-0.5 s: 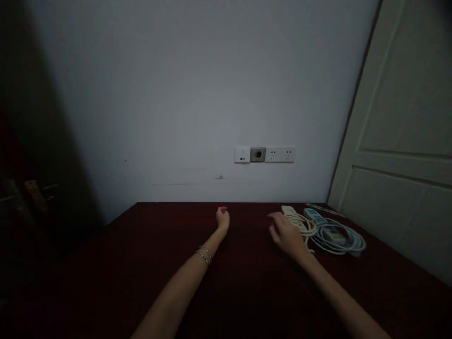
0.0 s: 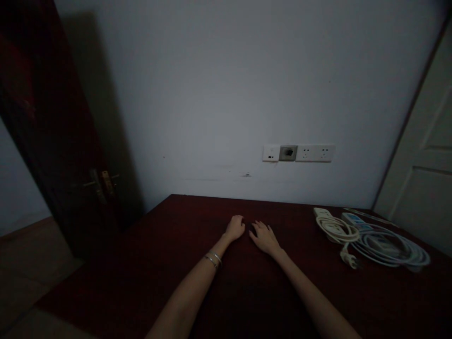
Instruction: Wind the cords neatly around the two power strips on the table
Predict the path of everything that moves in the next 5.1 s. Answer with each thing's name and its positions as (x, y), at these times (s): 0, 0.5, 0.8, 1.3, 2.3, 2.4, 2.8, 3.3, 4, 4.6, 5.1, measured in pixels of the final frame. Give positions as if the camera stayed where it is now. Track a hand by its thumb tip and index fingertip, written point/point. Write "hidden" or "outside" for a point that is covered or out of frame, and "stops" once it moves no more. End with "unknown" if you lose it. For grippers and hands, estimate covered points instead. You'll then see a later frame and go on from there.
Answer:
cream power strip with cord: (333, 225) (333, 225) (333, 225) (333, 225) (333, 225) (333, 225) (333, 225) (333, 225) (324, 221) (283, 220) (258, 223)
right hand: (251, 232)/(253, 225) (253, 233)/(253, 227) (254, 235)/(253, 228) (254, 235)/(252, 228) (261, 224)/(258, 216) (275, 215)/(272, 206) (356, 219)/(357, 213) (322, 232)/(337, 220) (319, 227)/(333, 220) (284, 230)/(287, 215) (256, 236)/(259, 217)

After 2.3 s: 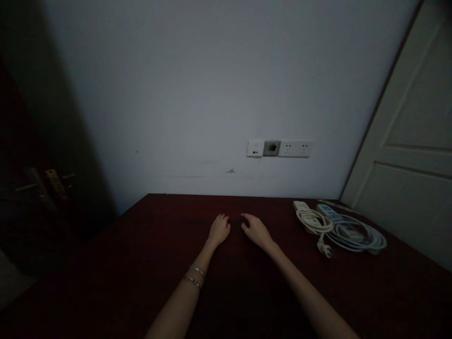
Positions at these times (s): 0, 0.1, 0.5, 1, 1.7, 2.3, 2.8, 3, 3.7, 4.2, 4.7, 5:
cream power strip with cord: (309, 218) (309, 218) (309, 218) (309, 218) (302, 214) (265, 216) (241, 220) (241, 220) (245, 222) stops
blue and white power strip with cord: (350, 230) (350, 230) (350, 230) (350, 230) (350, 230) (350, 230) (350, 230) (350, 230) (341, 227) (336, 225) (283, 221) (280, 222)
left hand: (227, 224)/(228, 218) (228, 224)/(228, 218) (228, 224)/(229, 218) (228, 224)/(229, 218) (228, 223)/(229, 218) (226, 221)/(228, 216) (226, 214)/(228, 213) (229, 216)/(230, 214) (226, 217)/(229, 214) stops
right hand: (245, 223)/(242, 214) (259, 213)/(256, 203) (331, 212)/(331, 206) (301, 225)/(313, 212) (298, 221)/(310, 213) (267, 227)/(270, 212) (240, 235)/(242, 215) (234, 238)/(241, 217) unknown

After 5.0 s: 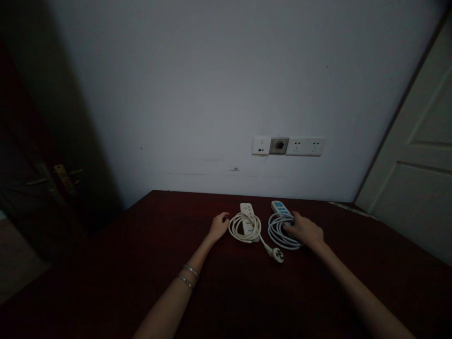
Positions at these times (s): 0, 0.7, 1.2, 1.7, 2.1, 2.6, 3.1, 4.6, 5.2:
cream power strip with cord: (248, 222) (248, 222) (245, 223) (242, 223) (243, 223) (238, 222) (238, 222) (238, 221) (239, 216)
blue and white power strip with cord: (286, 225) (289, 225) (289, 225) (285, 226) (273, 225) (264, 223) stops
left hand: (227, 219)/(231, 215) (257, 242)/(252, 230) (235, 228)/(233, 229) (232, 224)/(229, 225) (232, 228)/(228, 228) (231, 231)/(227, 231) (229, 224)/(228, 223) (243, 225)/(236, 229) (252, 234)/(253, 227)
right hand: (285, 225)/(293, 214) (276, 263)/(275, 251) (256, 244)/(257, 237) (286, 219)/(295, 211) (274, 223)/(279, 213) (264, 218)/(269, 208) (250, 253)/(250, 240) (241, 227)/(243, 209) (247, 216)/(249, 213)

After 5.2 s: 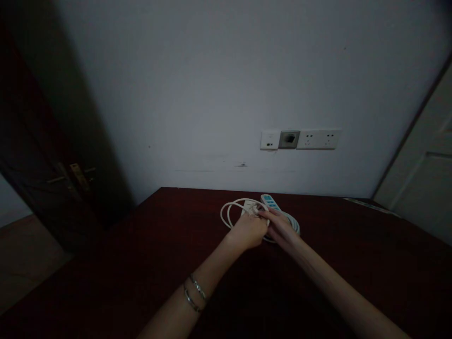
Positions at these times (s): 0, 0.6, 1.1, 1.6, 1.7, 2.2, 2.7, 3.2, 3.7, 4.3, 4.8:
cream power strip with cord: (248, 212) (249, 219) (247, 218) (246, 217) (245, 218) (243, 223) (243, 221) (240, 215) (239, 217) (240, 218) (237, 221)
left hand: (262, 230)/(264, 224) (247, 212)/(250, 208) (244, 209)/(249, 206) (233, 186)/(227, 180) (230, 183)/(225, 178) (231, 178)/(223, 175) (222, 197)/(223, 196) (233, 217)/(237, 213) (227, 219)/(233, 217) (241, 189)/(244, 175) (249, 195)/(254, 206)
right hand: (257, 212)/(259, 209) (263, 205)/(262, 205) (263, 209)/(263, 205) (268, 218)/(269, 204) (267, 214)/(269, 201) (225, 206)/(222, 202) (218, 181)/(219, 185) unknown

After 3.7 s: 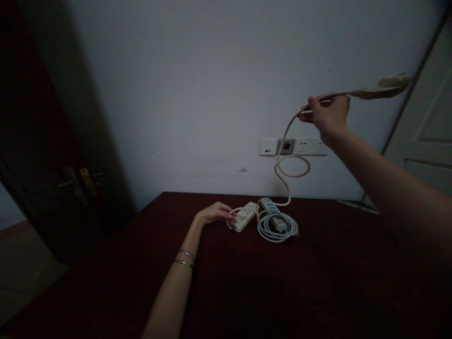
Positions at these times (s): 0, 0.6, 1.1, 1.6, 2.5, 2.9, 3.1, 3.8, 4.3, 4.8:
left hand: (232, 219)/(237, 218) (247, 189)/(249, 178) (255, 195)/(259, 205) (217, 177)/(216, 187) (220, 215)/(215, 224) (224, 200)/(222, 208) (223, 205)/(220, 211) (239, 209)/(241, 204) (262, 210)/(265, 218) (264, 209)/(265, 216)
right hand: (309, 99)/(310, 102) (301, 96)/(302, 100) (302, 130)/(299, 135) (352, 162)/(356, 161) (352, 182)/(353, 186) unknown

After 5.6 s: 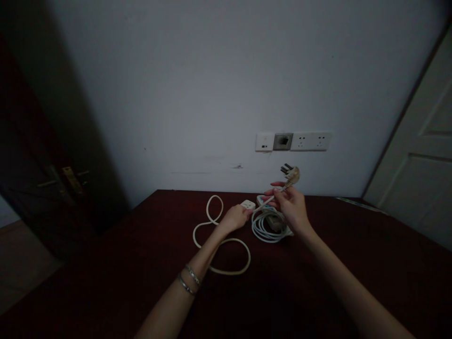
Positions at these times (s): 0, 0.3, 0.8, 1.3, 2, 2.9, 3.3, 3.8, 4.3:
left hand: (252, 210)/(247, 221) (254, 208)/(249, 220) (242, 204)/(240, 209) (236, 206)/(230, 214) (233, 206)/(226, 214) (236, 203)/(235, 208) (236, 206)/(235, 211) (248, 213)/(242, 224) (230, 202)/(227, 215)
right hand: (272, 188)/(273, 185) (290, 179)/(292, 178) (296, 175)/(296, 174) (322, 172)/(324, 167) (318, 174)/(318, 169) (293, 212)/(293, 208) (294, 212)/(298, 217) (248, 216)/(242, 216) (265, 202)/(263, 204)

